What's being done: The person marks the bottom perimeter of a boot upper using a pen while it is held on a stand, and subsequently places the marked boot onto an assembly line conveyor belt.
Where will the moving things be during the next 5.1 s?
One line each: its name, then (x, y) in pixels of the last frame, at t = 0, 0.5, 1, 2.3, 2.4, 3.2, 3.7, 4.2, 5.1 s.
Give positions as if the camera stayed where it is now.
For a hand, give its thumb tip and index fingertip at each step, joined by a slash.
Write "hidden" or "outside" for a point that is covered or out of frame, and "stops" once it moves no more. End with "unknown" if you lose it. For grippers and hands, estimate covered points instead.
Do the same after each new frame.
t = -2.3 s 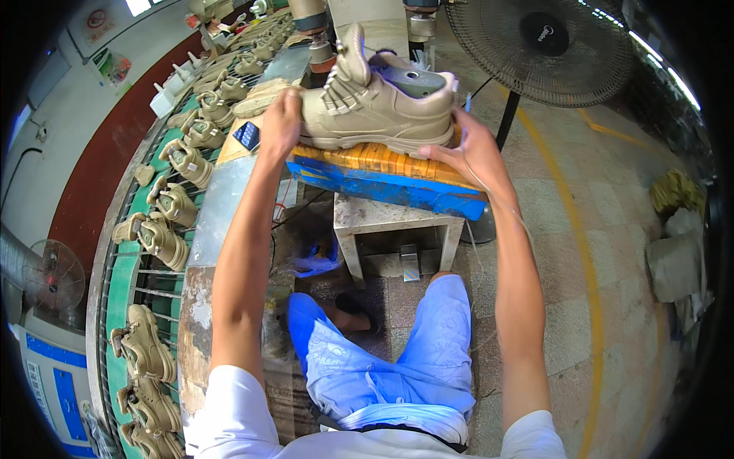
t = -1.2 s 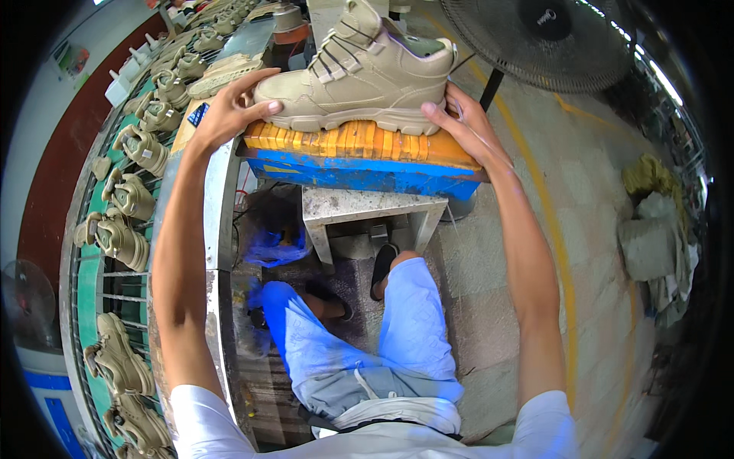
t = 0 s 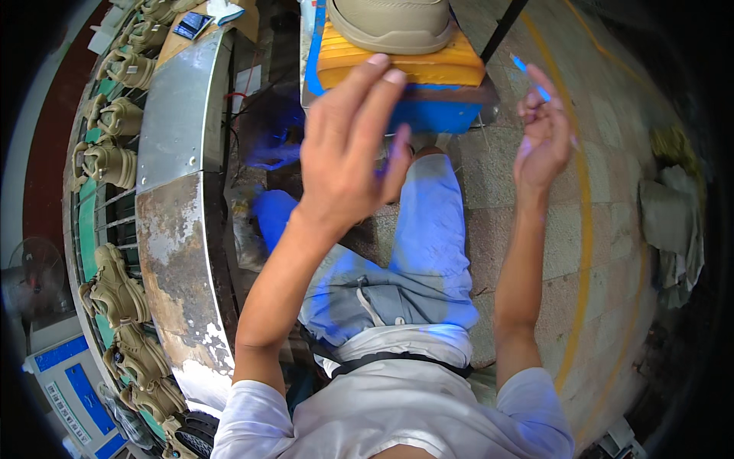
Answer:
blue tethered marking pen: (532, 78) (494, 102) (523, 96) (356, 5) (362, 4) (414, 22) (394, 5) (408, 4) (456, 3)
orange and blue swivel stand: (399, 75) (410, 65) (401, 67) (359, 36) (363, 38) (375, 45) (390, 35) (384, 33) (378, 38)
left hand: (391, 122)/(396, 69) (497, 146)/(493, 97) (456, 134)/(462, 90) (282, 38)/(225, 22) (289, 41)/(225, 21) (311, 97)/(309, 82) (263, 49)/(258, 40) (373, 43)/(389, 4) (350, 35)/(374, 0)
right hand: (544, 102)/(523, 73) (493, 87)/(458, 60) (527, 79)/(479, 54) (362, 3)/outside (365, 2)/outside (417, 27)/(386, 10) (391, 8)/outside (407, 4)/outside outside

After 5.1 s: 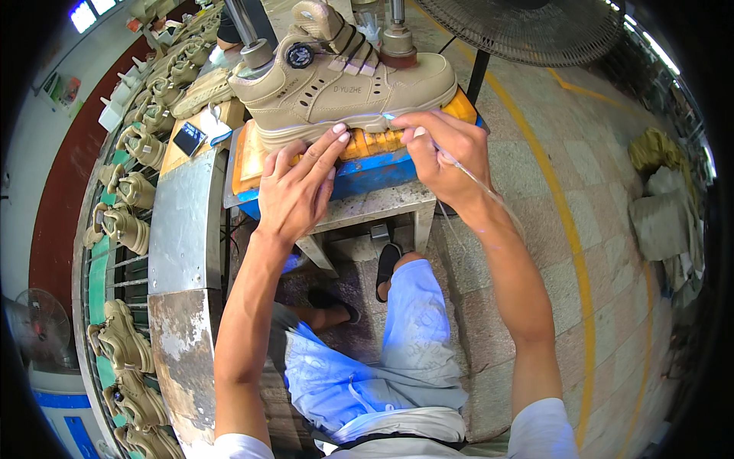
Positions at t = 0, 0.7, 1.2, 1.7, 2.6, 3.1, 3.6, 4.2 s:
beige boot upper: (342, 85) (342, 85) (342, 85) (341, 93) (175, 369) (152, 310) (123, 249) (130, 237)
beige rubber sole: (350, 124) (350, 124) (350, 124) (340, 141) (313, 114) (333, 103) (331, 106) (265, 155)
blue tethered marking pen: (419, 135) (469, 160) (459, 188) (422, 112) (421, 94) hidden hidden (394, 106)
orange and blue swivel stand: (358, 155) (357, 168) (339, 149) (344, 163) (344, 163) (344, 163) (344, 163) (345, 154)
left hand: (327, 170)/(345, 135) (262, 156)/(263, 136) (245, 199)/(231, 180) (290, 80)/(275, 68) (141, 362)/(140, 344) (176, 317)/(141, 322) (136, 245)/(117, 260) (185, 197)/(204, 191)
right hand: (414, 131)/(403, 121) (468, 155)/(455, 146) (438, 160)/(415, 131) (339, 160)/(398, 113) (360, 147)/(391, 97) (390, 134)/(414, 94) (389, 136)/(414, 93) (380, 162)/(386, 112)

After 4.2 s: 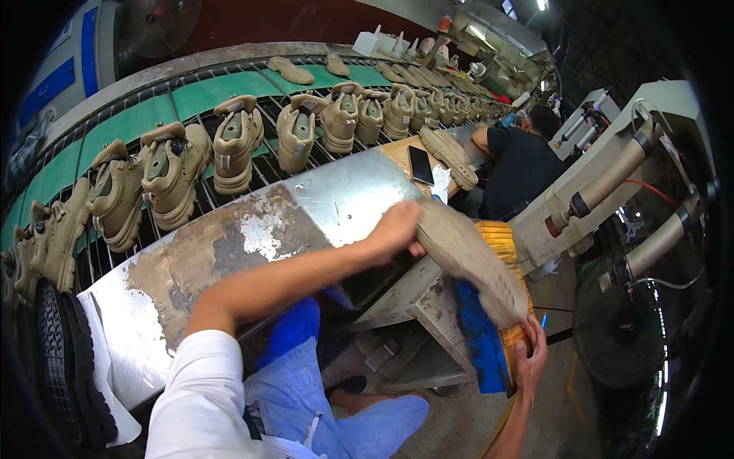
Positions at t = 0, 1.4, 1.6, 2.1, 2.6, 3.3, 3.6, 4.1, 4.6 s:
beige boot upper: (174, 172) (174, 185) (176, 229) (286, 294) (528, 267) (537, 284) (538, 283) (531, 277) (529, 276)
beige rubber sole: (470, 259) (243, 78) stops
beige rubber sole: (179, 211) (189, 217) (202, 270) (266, 321) (502, 284) (511, 305) (513, 304) (508, 295) (506, 293)
blue tethered marking pen: (544, 322) (527, 335) (408, 334) (378, 324) (550, 326) hidden hidden hidden hidden
orange and blue swivel stand: (493, 310) (506, 317) stops
left hand: (416, 207)/(423, 220) (174, 201)/(160, 186) (194, 270)/(154, 248) (214, 227)/(223, 226) (509, 203)/(503, 203) (501, 278)/(513, 238) (509, 276)/(514, 238) (480, 259)/(503, 218) (478, 255)/(498, 219)
right hand: (518, 339)/(530, 316) (497, 346)/(500, 332) (362, 371)/(378, 338) (320, 359)/(354, 314) (511, 318)/(536, 313) (520, 332)/(543, 309) (521, 330)/(541, 311) stops

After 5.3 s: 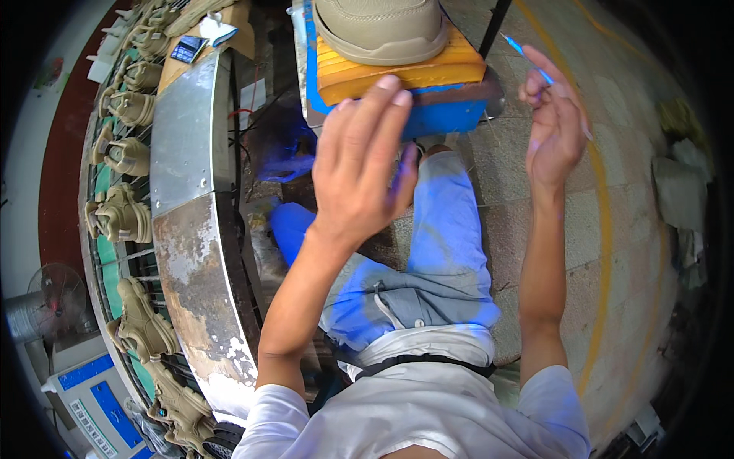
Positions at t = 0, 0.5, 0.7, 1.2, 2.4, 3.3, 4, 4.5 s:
blue tethered marking pen: (528, 60) (473, 103) (475, 93) (472, 87) (354, 10) (352, 30) (380, 14) (409, 10)
orange and blue swivel stand: (396, 83) (392, 70) (387, 69) (378, 84) (349, 41) (345, 49) (355, 41) (355, 39)
left hand: (399, 144)/(405, 96) (491, 129)/(486, 85) (483, 136)/(482, 92) (409, 130)/(420, 86) (284, 61)/(211, 47) (232, 97)/(237, 82) (355, 59)/(361, 16) (349, 53)/(357, 10)
right hand: (556, 86)/(523, 54) (475, 96)/(435, 67) (477, 84)/(441, 60) (487, 72)/(436, 47) (349, 10)/(332, 3) (349, 32)/(325, 20) (380, 15)/(362, 7) (401, 7)/outside

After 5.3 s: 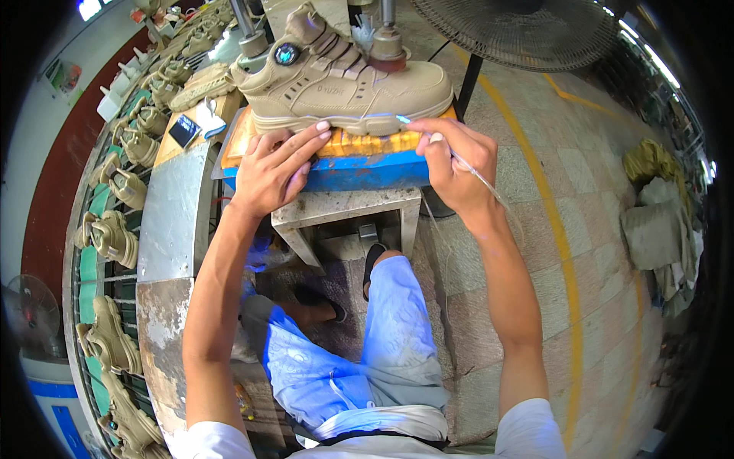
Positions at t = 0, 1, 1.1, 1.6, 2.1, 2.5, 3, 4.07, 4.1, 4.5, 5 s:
beige boot upper: (342, 83) (313, 88) (311, 93) (308, 84) (146, 299) (156, 341) (119, 243) (122, 232) stops
beige boot upper: (128, 415) (128, 415) (128, 415) (128, 415) (128, 415) (128, 415) (128, 415) (128, 415) (128, 415) (128, 415) (111, 376)
beige rubber sole: (347, 123) (308, 147) (321, 148) (299, 126) (295, 105) (353, 91) (363, 81) (119, 135) (91, 170) (84, 237) (84, 237)
beige rubber sole: hidden hidden hidden hidden hidden hidden (124, 375) (124, 375) (124, 375) (124, 375) (133, 356)
blue tethered marking pen: (434, 138) (387, 124) (390, 119) (403, 90) (399, 93) (445, 95) hidden (418, 102) (415, 103) (425, 99) (421, 99)
orange and blue swivel stand: (342, 155) (313, 178) (328, 164) (328, 164) (328, 164) (328, 164) (328, 164) (336, 139) (333, 140) (348, 132) (346, 136)
left hand: (298, 163)/(324, 132) (326, 272)/(321, 239) (317, 242)/(318, 223) (246, 41)/(262, 46) (85, 276)/(101, 256) (192, 366)/(140, 364) (130, 248)/(108, 260) (68, 238)/(79, 227) (59, 250)/(69, 238) (128, 331)/(121, 324) (129, 374)/(138, 387)
right hand: (430, 135)/(417, 125) (331, 171)/(360, 125) (320, 171)/(370, 114) (327, 147)/(378, 104) (330, 140)/(369, 100) (383, 133)/(412, 96) (395, 126)/(427, 88) (393, 144)/(397, 115) (389, 144)/(392, 115) (401, 137)/(400, 117) (403, 134)/(399, 120)

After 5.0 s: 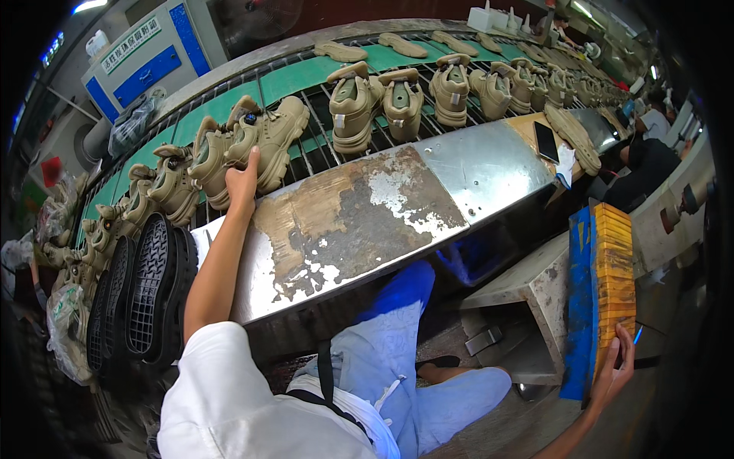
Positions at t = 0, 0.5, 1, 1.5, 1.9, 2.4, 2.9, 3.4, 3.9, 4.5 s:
beige boot upper: (266, 140) (277, 135) (327, 220) (431, 255) (651, 286) (654, 299) (656, 300) (656, 286) (654, 289) (624, 327)
beige rubber sole: (284, 155) (294, 155) (361, 274) (519, 296) (628, 302) (632, 315) (635, 318) (634, 302) (633, 303) (601, 342)
blue tethered marking pen: (638, 336) (637, 335) (472, 280) (517, 298) (649, 359) hidden hidden hidden hidden (559, 397)
orange and blue swivel stand: (599, 298) (598, 299) (598, 315) (598, 315) (598, 315) (598, 315) (598, 315) (598, 315) (598, 315) (575, 324)
left hand: (261, 155)/(245, 167) (280, 144)/(263, 147) (290, 248)/(265, 222) (369, 175)/(380, 173) (639, 199)/(629, 196) (617, 276)/(641, 233) (616, 272)/(639, 230) (616, 231)/(627, 201) (607, 229)/(623, 201) (578, 339)/(608, 313)
right hand: (617, 340)/(620, 328) (617, 339)/(620, 327) (415, 318)/(450, 269) (451, 325)/(498, 286) (622, 335)/(643, 337) (627, 340)/(648, 322) (625, 341)/(648, 322) (634, 337)/(651, 324) (643, 336)/(651, 325) (562, 405)/(565, 392)

